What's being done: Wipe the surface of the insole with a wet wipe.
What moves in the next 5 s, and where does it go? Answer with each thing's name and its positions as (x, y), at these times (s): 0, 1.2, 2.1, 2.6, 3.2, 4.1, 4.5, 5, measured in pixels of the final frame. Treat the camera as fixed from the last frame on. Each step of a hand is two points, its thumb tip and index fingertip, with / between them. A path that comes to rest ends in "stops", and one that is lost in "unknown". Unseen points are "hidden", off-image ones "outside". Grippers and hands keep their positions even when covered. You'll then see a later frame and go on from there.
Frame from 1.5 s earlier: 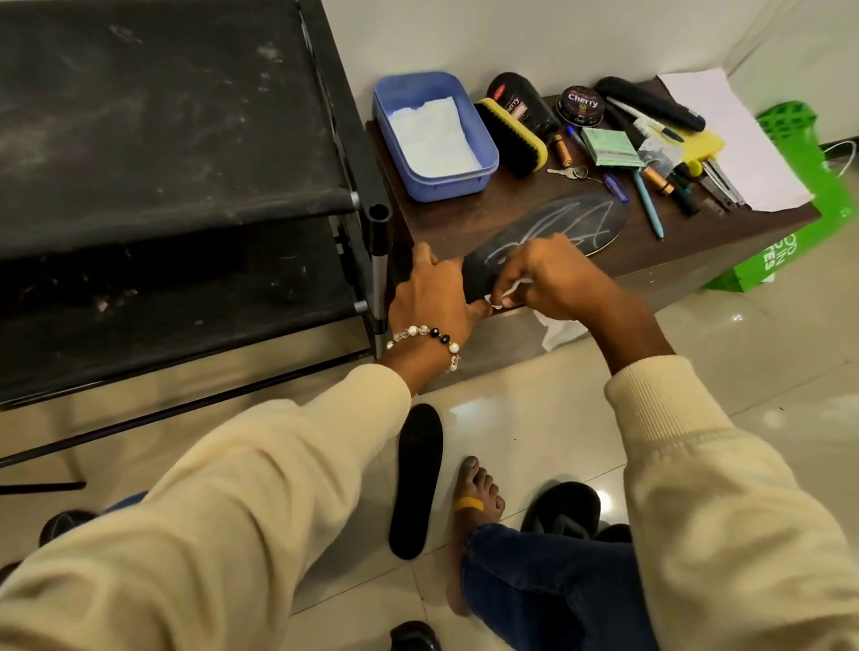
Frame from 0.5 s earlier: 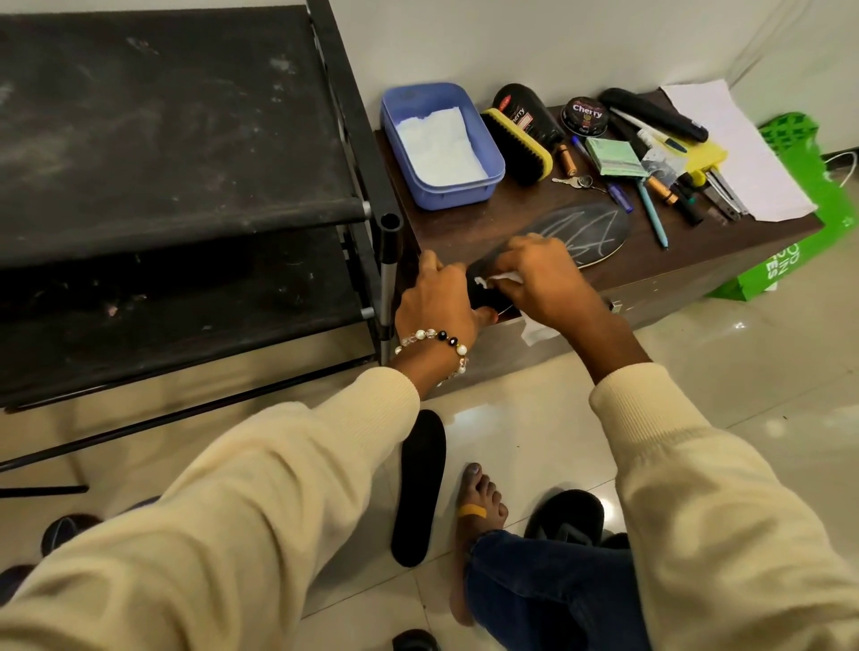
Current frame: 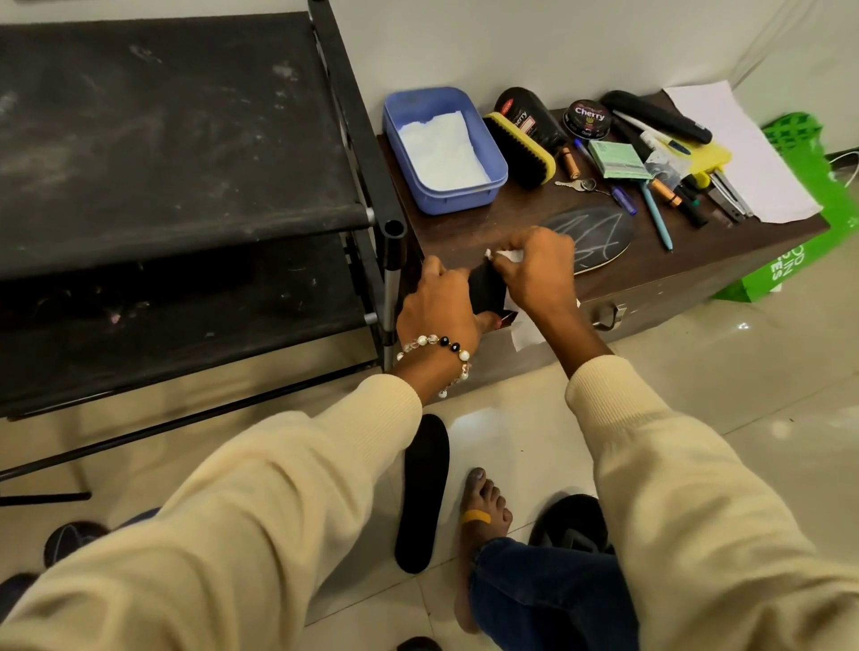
white wet wipe: (518, 298) (522, 324) (537, 332) (554, 320) (517, 282) (532, 297) (549, 308) (564, 298)
left hand: (498, 312)/(468, 274) (500, 311)/(470, 278) (499, 309)/(467, 274) (498, 311)/(466, 276) (497, 313)/(467, 284) (496, 314)/(467, 286) (497, 313)/(467, 283) (487, 314)/(460, 291)
right hand: (492, 247)/(495, 254) (493, 278)/(491, 281) (517, 284)/(515, 283) (535, 278)/(534, 280) (513, 273)/(502, 260) (535, 300)/(514, 281) (548, 296)/(517, 275) (578, 243)/(567, 231)

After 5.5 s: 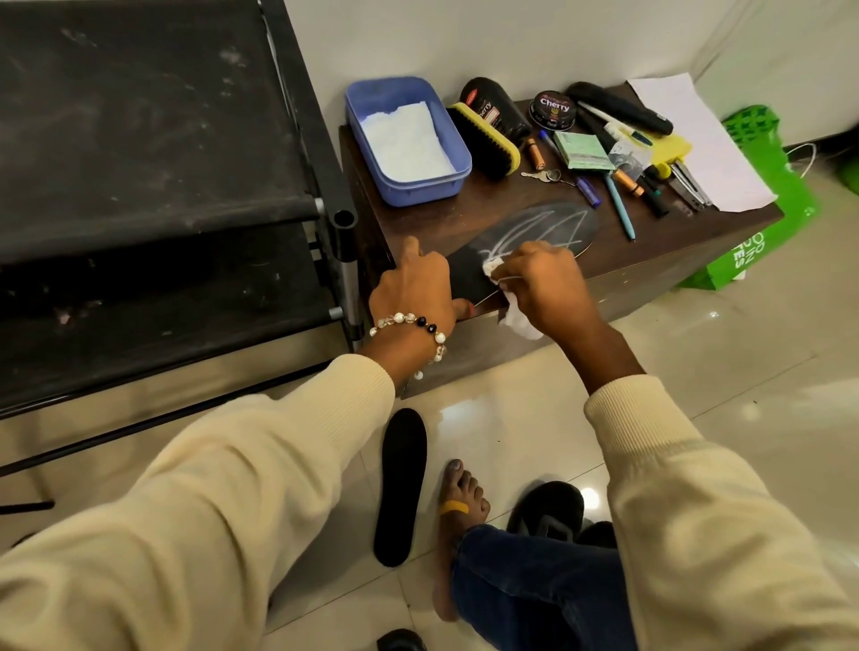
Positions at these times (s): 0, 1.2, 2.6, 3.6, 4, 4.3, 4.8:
white wet wipe: (513, 302) (505, 289) (532, 280) (513, 308) (507, 315) (507, 303) (514, 296)
right hand: (507, 278)/(494, 271) (499, 257)/(492, 246) (535, 230)/(519, 224) (496, 274)/(481, 261) (506, 278)/(488, 268) (493, 276)/(476, 266) (512, 249)/(495, 232)

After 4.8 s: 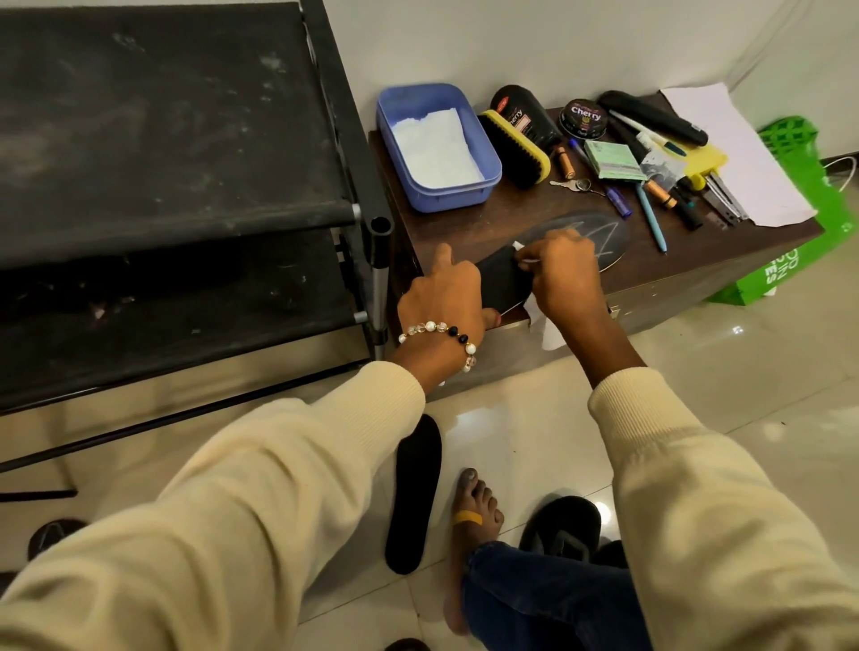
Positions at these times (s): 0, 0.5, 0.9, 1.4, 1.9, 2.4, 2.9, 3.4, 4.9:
white wet wipe: (540, 306) (537, 303) (528, 299) (532, 290) (543, 307) (589, 331) (545, 321) (542, 323) (546, 303)
right hand: (540, 259)/(523, 241) (529, 266)/(516, 252) (522, 256)/(509, 239) (526, 246)/(510, 226) (542, 268)/(525, 246) (585, 271)/(579, 261) (533, 288)/(522, 280) (547, 286)/(530, 270) (549, 262)/(534, 240)

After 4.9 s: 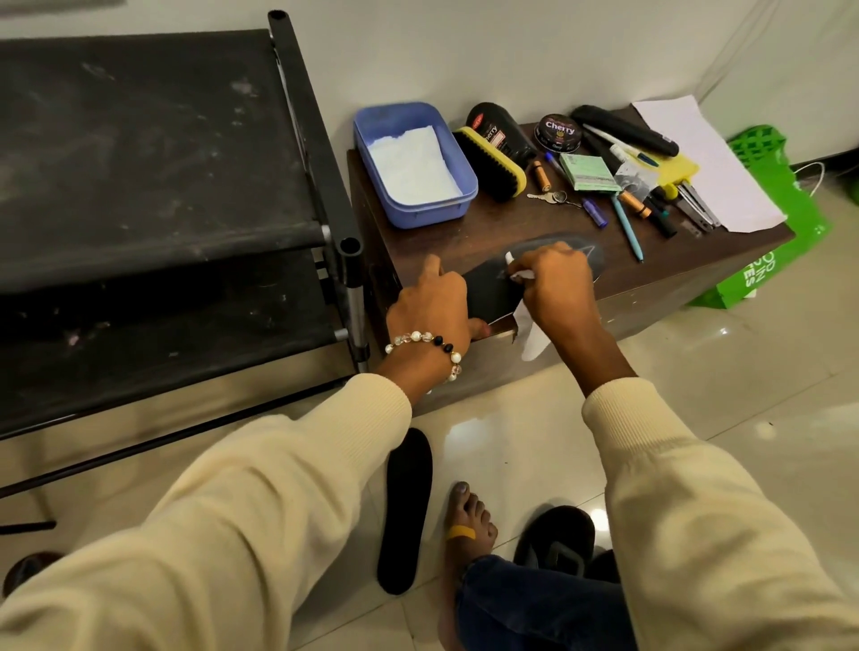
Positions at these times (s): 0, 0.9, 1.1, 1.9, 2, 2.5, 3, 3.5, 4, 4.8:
white wet wipe: (528, 314) (514, 287) (520, 301) (477, 291) (513, 320) (539, 326) (558, 329) (598, 332) (526, 282) (554, 279)
black insole with white marks: (494, 289) (491, 289) (492, 288) (492, 289) (490, 288) (503, 282) (509, 279) (509, 279) (504, 281) (502, 282)
left hand: (486, 325)/(456, 297) (481, 324)/(453, 301) (483, 325)/(454, 301) (479, 308)/(454, 290) (484, 324)/(453, 297) (502, 293)/(477, 271) (522, 303)/(512, 305) (541, 311)/(517, 298) (498, 324)/(483, 277) (498, 325)/(484, 278)
right hand: (528, 274)/(513, 252) (513, 265)/(504, 257) (518, 257)/(506, 239) (484, 311)/(471, 294) (508, 301)/(502, 271) (549, 278)/(544, 271) (565, 293)/(560, 301) (581, 271)/(582, 273) (544, 309)/(520, 277) (562, 314)/(546, 279)

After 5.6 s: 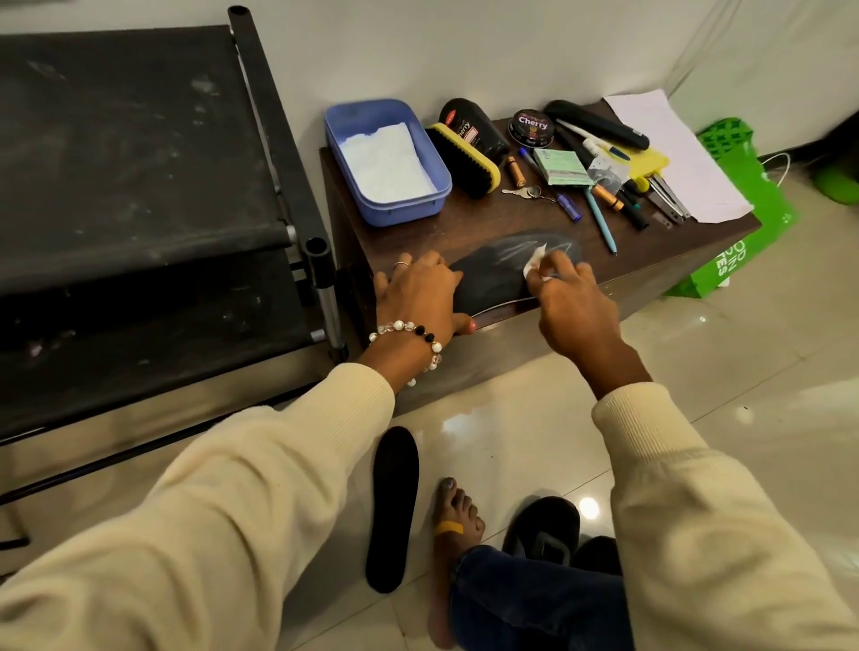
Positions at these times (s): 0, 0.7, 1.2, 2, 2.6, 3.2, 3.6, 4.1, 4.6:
white wet wipe: (537, 264) (507, 273) (523, 252) (510, 247) (460, 254) (509, 258) (503, 276) (538, 281) (555, 273)
left hand: (475, 320)/(459, 273) (475, 321)/(454, 271) (476, 323)/(444, 241) (473, 321)/(444, 241) (470, 320)/(443, 241) (473, 324)/(430, 226) (471, 322)/(435, 231) (474, 319)/(444, 247) (493, 298)/(472, 264)
right hand: (547, 300)/(532, 264) (526, 303)/(500, 272) (532, 292)/(520, 256) (519, 286)/(505, 250) (485, 293)/(456, 260) (529, 294)/(501, 265) (530, 309)/(493, 281) (551, 316)/(529, 281) (568, 305)/(547, 274)

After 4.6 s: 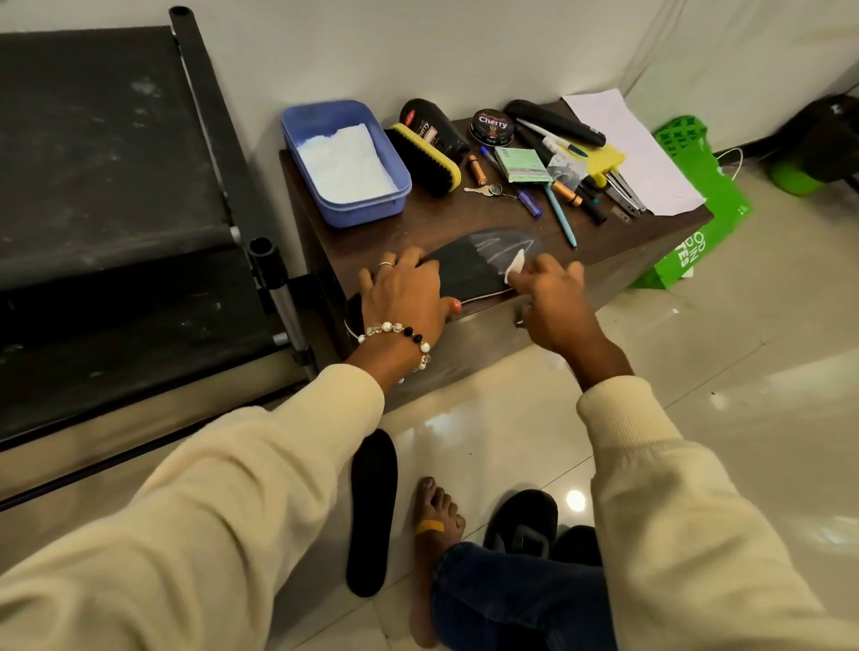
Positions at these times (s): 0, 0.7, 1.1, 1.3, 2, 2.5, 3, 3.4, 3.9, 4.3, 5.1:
white wet wipe: (517, 268) (522, 263) (506, 258) (495, 257) (493, 248) (489, 244) (462, 239) (455, 237) (458, 236) (463, 238) (511, 237)
right hand: (530, 300)/(509, 270) (529, 295)/(515, 269) (517, 292)/(499, 260) (512, 290)/(490, 255) (507, 282)/(489, 249) (498, 276)/(485, 246) (478, 271)/(461, 239) (475, 273)/(457, 240) (476, 265)/(459, 233) (484, 274)/(464, 241) (513, 271)/(506, 241)

